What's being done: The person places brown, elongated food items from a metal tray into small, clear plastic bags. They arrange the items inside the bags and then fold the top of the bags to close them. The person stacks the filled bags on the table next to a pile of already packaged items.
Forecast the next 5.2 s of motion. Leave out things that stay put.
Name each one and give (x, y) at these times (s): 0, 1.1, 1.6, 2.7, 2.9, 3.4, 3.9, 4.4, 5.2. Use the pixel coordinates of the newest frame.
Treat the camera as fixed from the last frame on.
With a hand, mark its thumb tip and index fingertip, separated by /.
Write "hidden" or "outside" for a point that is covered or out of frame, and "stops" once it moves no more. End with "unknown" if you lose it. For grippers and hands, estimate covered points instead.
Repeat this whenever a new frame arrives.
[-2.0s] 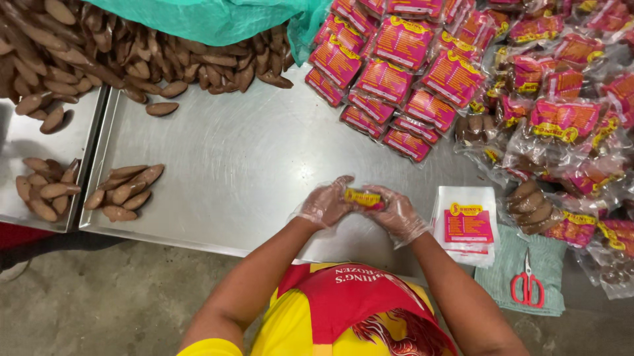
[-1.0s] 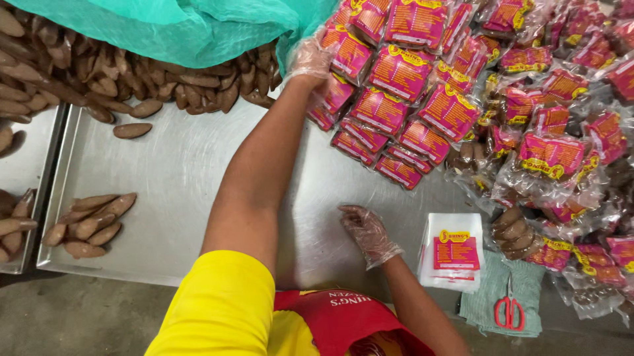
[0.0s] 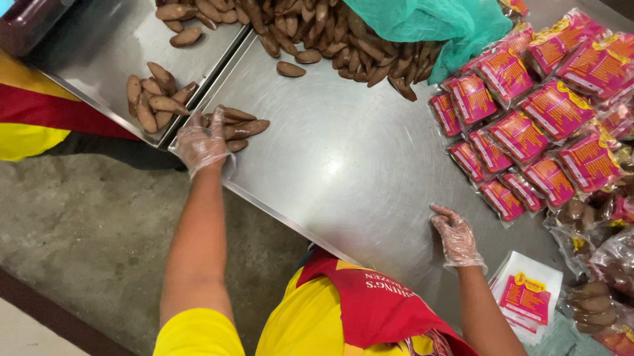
bunch of brown elongated food pieces: (228, 129) (342, 168) (369, 205) (378, 219) stops
clear plastic bag with pink label: (526, 294) (526, 294) (526, 294) (543, 305) (539, 303) (537, 306) (449, 242) (443, 256) (441, 221)
left hand: (220, 114)/(196, 113) (357, 124)/(354, 115) (374, 220)/(387, 196) (532, 310)/(537, 286) (544, 308)/(534, 292) (525, 284)/(530, 284) (450, 245)/(434, 218) (452, 235)/(457, 231) (383, 232)/(393, 206)
right hand: (433, 220)/(433, 210) (438, 218)/(439, 208) (448, 236)/(459, 221) (560, 324)/(562, 318) (572, 318)/(581, 318) (525, 309)/(529, 304) (474, 252)/(472, 252) (466, 252)/(465, 246) (436, 236)/(435, 228)

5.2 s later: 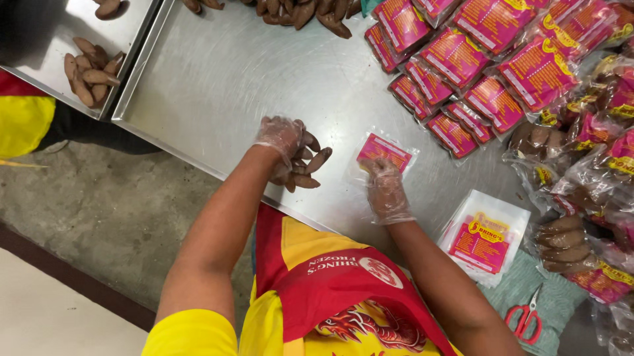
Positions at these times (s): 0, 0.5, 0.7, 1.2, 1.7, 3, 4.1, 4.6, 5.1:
clear plastic bag with pink label: (383, 158) (383, 151) (386, 150) (391, 148) (389, 153) (397, 150) (400, 150) (387, 155) (384, 156)
brown elongated food piece: hidden (349, 193) (353, 178) (369, 145) (368, 146) (377, 142) (383, 141) hidden hidden
left hand: (295, 169)/(308, 141) (346, 201)/(349, 201) (352, 188)/(356, 191) (361, 174)/(360, 166) (287, 159)/(291, 154) (376, 169)/(365, 170) (374, 163)/(368, 153) (371, 193)/(374, 157) (373, 190)/(379, 153)
right hand: (370, 172)/(367, 163) (366, 167)/(362, 155) (365, 172)/(361, 154) (369, 166)/(364, 152) (379, 173)/(377, 146) (380, 171)/(378, 160) (379, 168)/(392, 156) (392, 184)/(383, 158) (387, 184)/(384, 164)

